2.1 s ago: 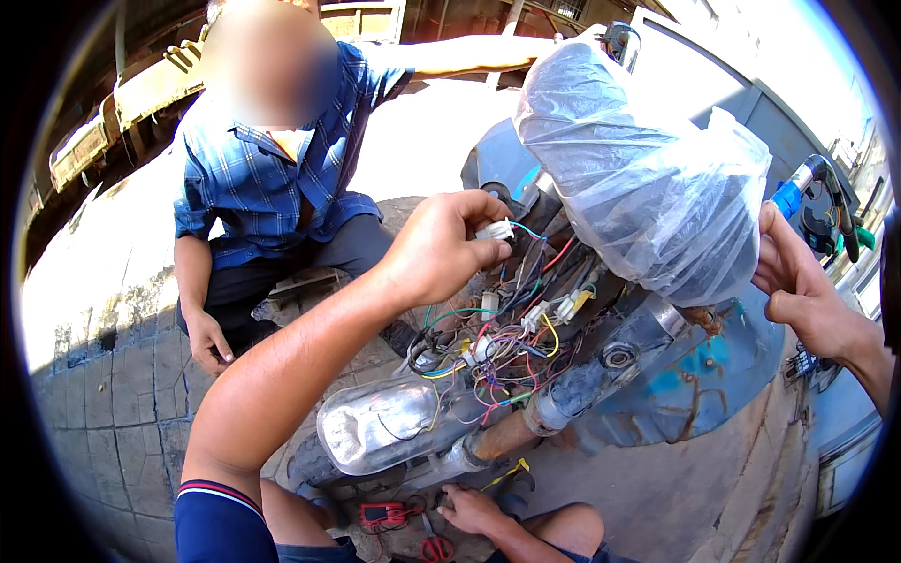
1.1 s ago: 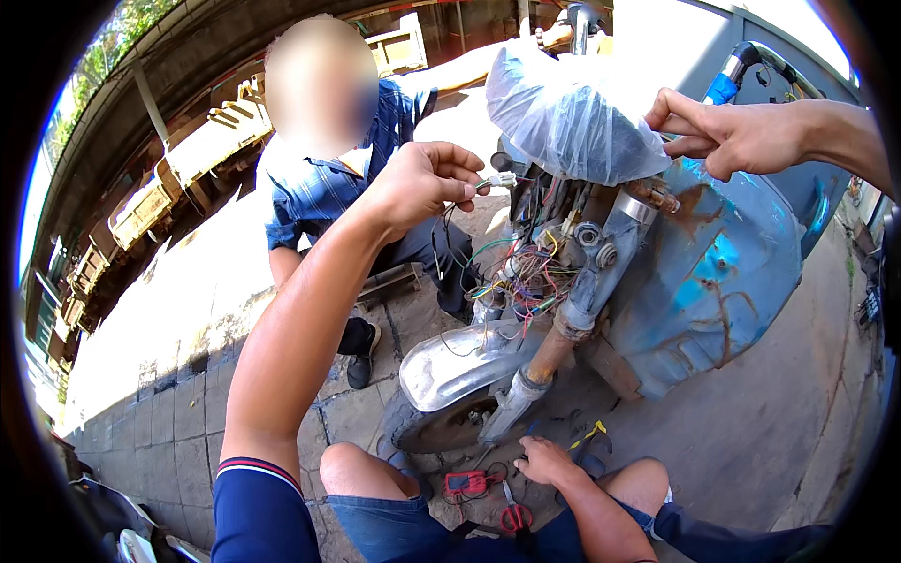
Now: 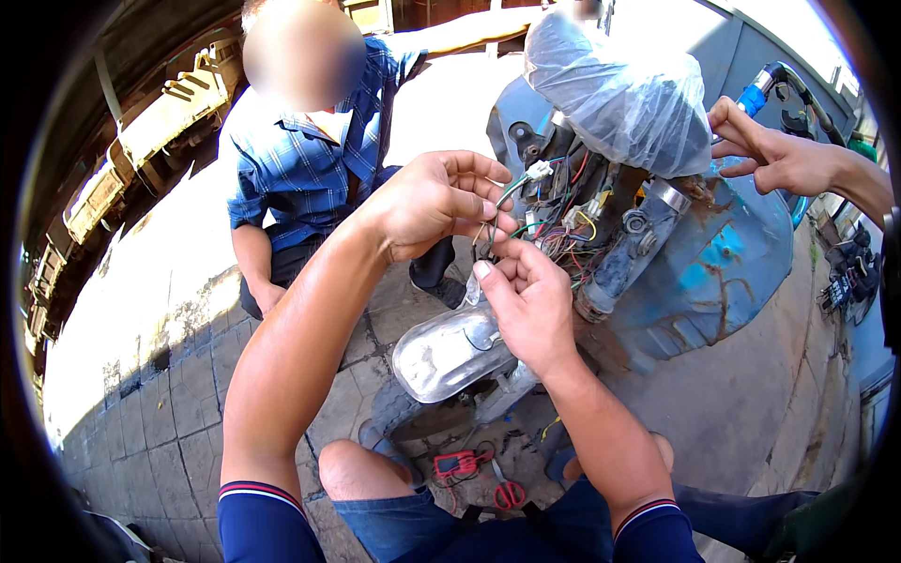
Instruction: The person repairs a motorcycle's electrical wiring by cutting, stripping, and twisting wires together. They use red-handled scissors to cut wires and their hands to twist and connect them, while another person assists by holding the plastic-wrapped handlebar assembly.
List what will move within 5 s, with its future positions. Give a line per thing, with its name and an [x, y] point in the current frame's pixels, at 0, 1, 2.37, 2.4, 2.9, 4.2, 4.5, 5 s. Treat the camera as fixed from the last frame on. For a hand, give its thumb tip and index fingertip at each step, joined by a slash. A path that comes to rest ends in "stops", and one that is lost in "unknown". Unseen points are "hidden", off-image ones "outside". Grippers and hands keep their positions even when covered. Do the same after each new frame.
white connector with wires: [538, 172] [542, 186] [552, 190] [554, 189] [556, 200] [547, 189] [547, 197] [558, 196]
left hand: [493, 208]/[507, 182] [459, 205]/[470, 196] [488, 243]/[491, 246] [488, 244]/[492, 246] [476, 284]/[478, 279] [509, 253]/[510, 243] [528, 204]/[526, 205] [544, 201]/[542, 206]
right hand: [483, 268]/[487, 256] [542, 276]/[536, 258] [520, 233]/[518, 229] [521, 232]/[520, 228] [562, 193]/[559, 185] [566, 233]/[566, 197] [563, 237]/[576, 197] [569, 260]/[583, 214]

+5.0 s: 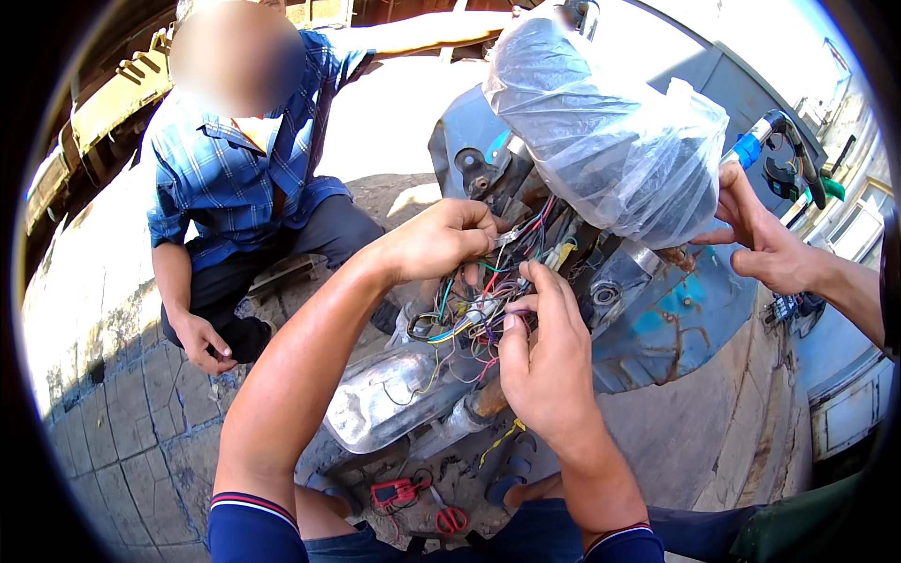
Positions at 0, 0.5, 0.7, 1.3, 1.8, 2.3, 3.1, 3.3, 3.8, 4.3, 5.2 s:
red-handled scissors: [448, 514] [448, 514] [448, 514] [448, 514] [448, 514] [448, 514] [448, 514] [448, 514] [448, 514] [453, 498] [464, 493]
white connector with wires: [505, 238] [501, 241] [501, 243] [511, 248] [497, 244] [498, 224] [454, 200] [481, 212] [467, 215] [455, 213] [455, 206]
left hand: [488, 244]/[486, 249] [483, 237]/[485, 246] [486, 238]/[490, 244] [500, 250]/[501, 250] [490, 242]/[490, 240] [487, 219]/[487, 216] [433, 198]/[438, 199] [467, 201]/[464, 199] [443, 205]/[451, 204] [425, 202]/[429, 204] [423, 171]/[423, 177]
right hand: [515, 321]/[536, 267] [478, 330]/[477, 277] [481, 336]/[497, 281] [484, 337]/[505, 271] [478, 335]/[507, 275] [477, 335]/[513, 266] [463, 508]/[464, 504] [456, 493]/[459, 490] [453, 479]/[459, 476] stops

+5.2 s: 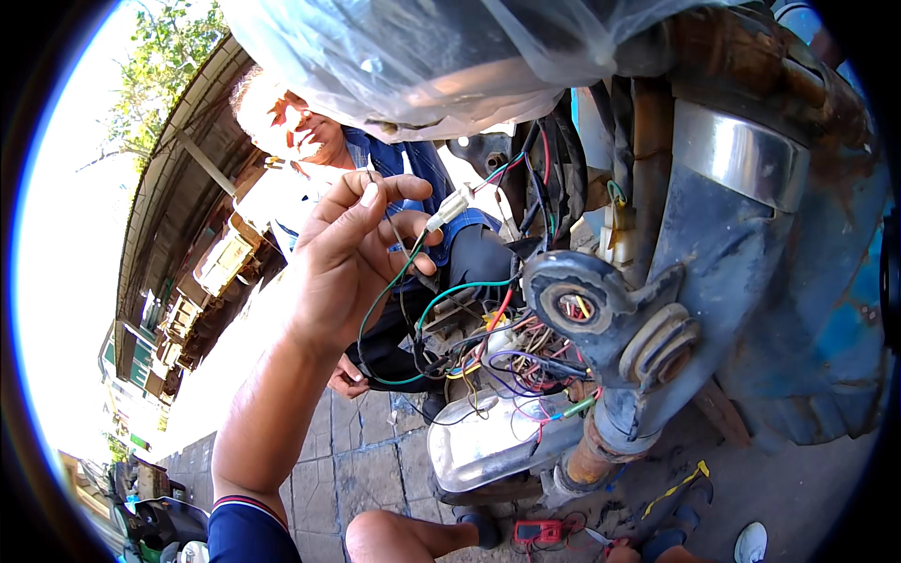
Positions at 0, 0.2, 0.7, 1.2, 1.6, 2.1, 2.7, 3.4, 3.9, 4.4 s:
red-handled scissors: [612, 546] [610, 547] [600, 551] outside [366, 348] [399, 333] [378, 341] [395, 406] [409, 407] [401, 366]
white connector with wires: [450, 207] [446, 217] [475, 213] [484, 190] [474, 194] [473, 197] [474, 205] [482, 231] [485, 195] [457, 166]
left hand: [371, 186]/[380, 191] [366, 199]/[376, 204] [437, 214]/[447, 219] [487, 203]/[486, 180] [476, 212]/[480, 181] [471, 214]/[479, 185] [474, 225]/[481, 194] [470, 201]/[474, 216] [497, 213]/[511, 225] [475, 177]/[487, 180]
right hand: [605, 525]/[621, 520] [604, 531]/[621, 524] [595, 560]/[610, 553] outside [474, 367]/[462, 409] [471, 356]/[481, 411] [440, 364]/[477, 432] [470, 416]/[475, 442] [477, 405]/[480, 439] [479, 364]/[472, 417]

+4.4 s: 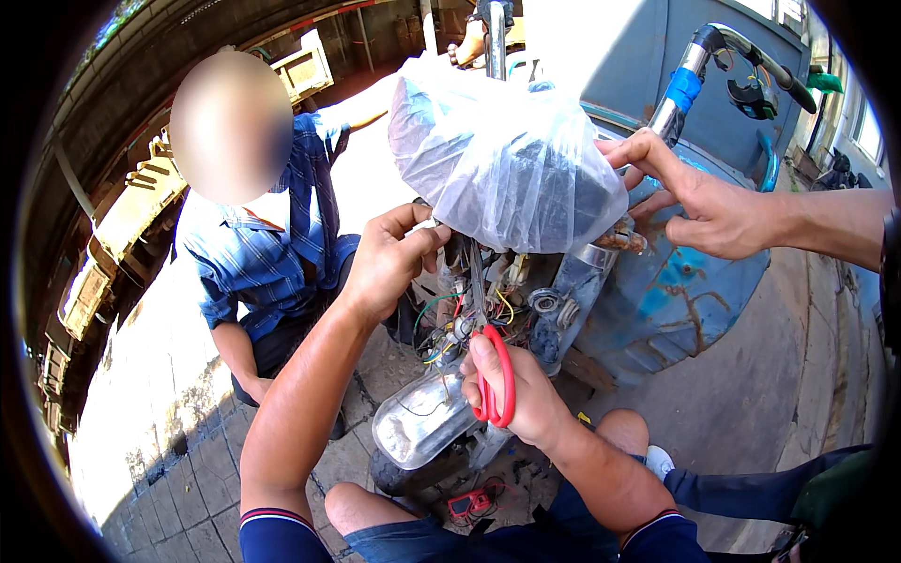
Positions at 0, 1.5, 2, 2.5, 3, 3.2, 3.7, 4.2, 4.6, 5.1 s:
red-handled scissors: [486, 335] [490, 345] [491, 351] [487, 354] [491, 358] [489, 355] [495, 336] [492, 337] [495, 327] [494, 328]
white connector with wires: [428, 224] [432, 230] [434, 228] hidden hidden hidden [450, 234] [440, 227] hidden hidden
left hand: [443, 233]/[446, 234] [458, 239]/[453, 214] [460, 246]/[463, 228] [467, 239]/[469, 225] [470, 234]/[477, 226] [470, 236]/[477, 229] [471, 239]/[478, 231] [471, 236]/[470, 236] [476, 244]/[481, 237] [478, 239]/[489, 234]
right hand: [477, 339]/[463, 378] [503, 336]/[464, 378] [497, 350]/[467, 390] [480, 364]/[468, 392] [487, 370]/[472, 396] [484, 366]/[473, 393] [513, 334]/[467, 374] [483, 342]/[472, 370] [468, 340]/[483, 365] [468, 338]/[483, 363]

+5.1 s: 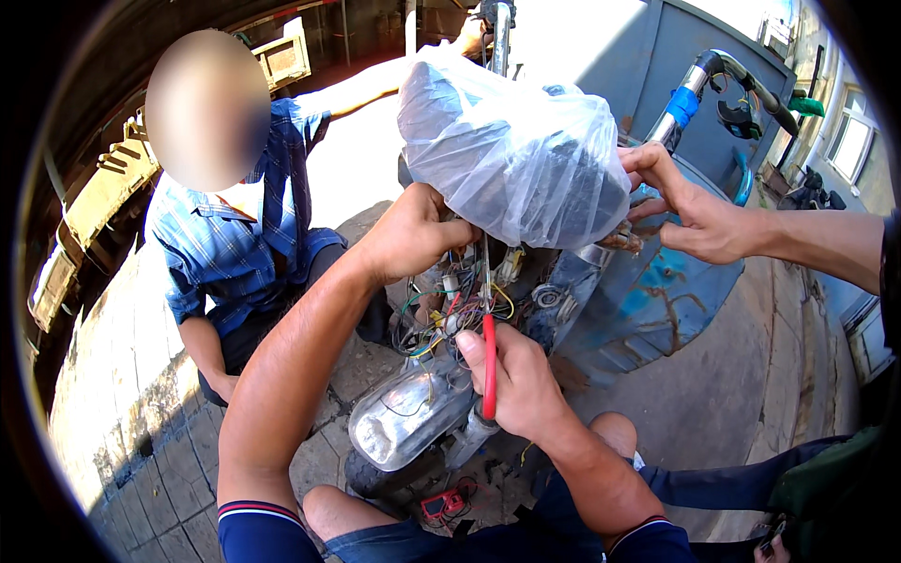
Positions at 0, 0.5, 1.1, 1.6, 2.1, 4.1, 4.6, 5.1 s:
red-handled scissors: [489, 324] [498, 321] [505, 315] [485, 501] [495, 507] [489, 502] stops
white connector with wires: hidden hidden hidden [430, 239] [429, 239] [446, 252] [453, 261] [453, 288]
left hand: [474, 234]/[483, 230] [480, 227]/[490, 224] [456, 222]/[471, 210] [420, 233]/[440, 224] [391, 268]/[403, 251] [386, 341]/[374, 323] [408, 362]/[405, 340] [390, 342]/[384, 320]
right hand: [464, 333]/[475, 360] [519, 308]/[475, 361] [556, 301]/[491, 350] [492, 515]/[504, 497] [505, 525]/[513, 515] [432, 334]/[427, 316] [463, 341]/[468, 324] [480, 334]/[484, 314]

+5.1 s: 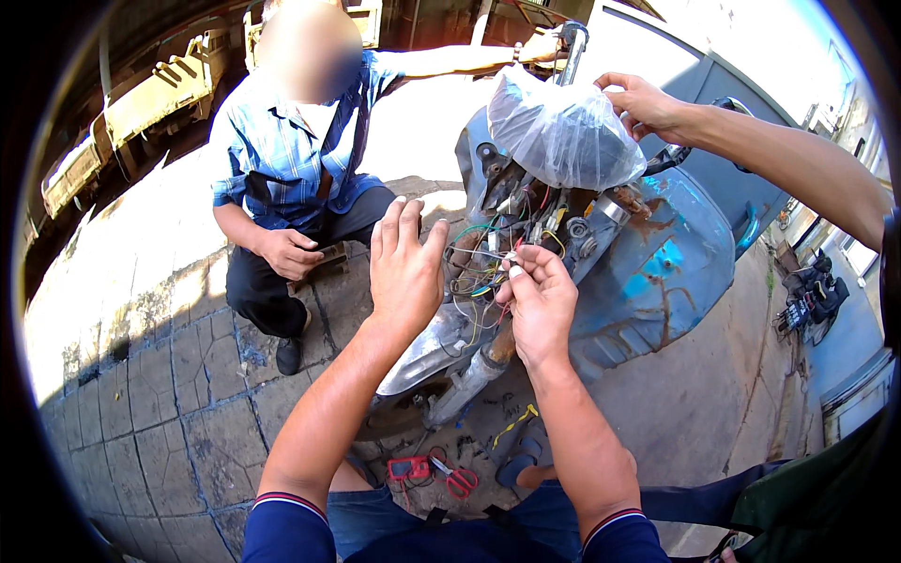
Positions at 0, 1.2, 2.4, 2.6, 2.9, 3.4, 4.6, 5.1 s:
white connector with wires: [501, 221] [507, 204] [513, 199] [509, 202] [510, 195] [514, 200] [526, 189] [527, 189]
left hand: [437, 254]/[438, 232] [512, 278]/[516, 270] [496, 210]/[494, 213] [498, 210]/[495, 214] [503, 203]/[502, 209] [507, 204]/[508, 209] [528, 204]/[518, 188] [530, 202]/[520, 188]
right hand: [514, 263]/[520, 249] [574, 296]/[548, 301] [488, 467]/[495, 463] [492, 456]/[493, 447] [534, 268]/[532, 247] [539, 199]/[541, 198] [541, 195]/[536, 187] [545, 194]/[538, 185]

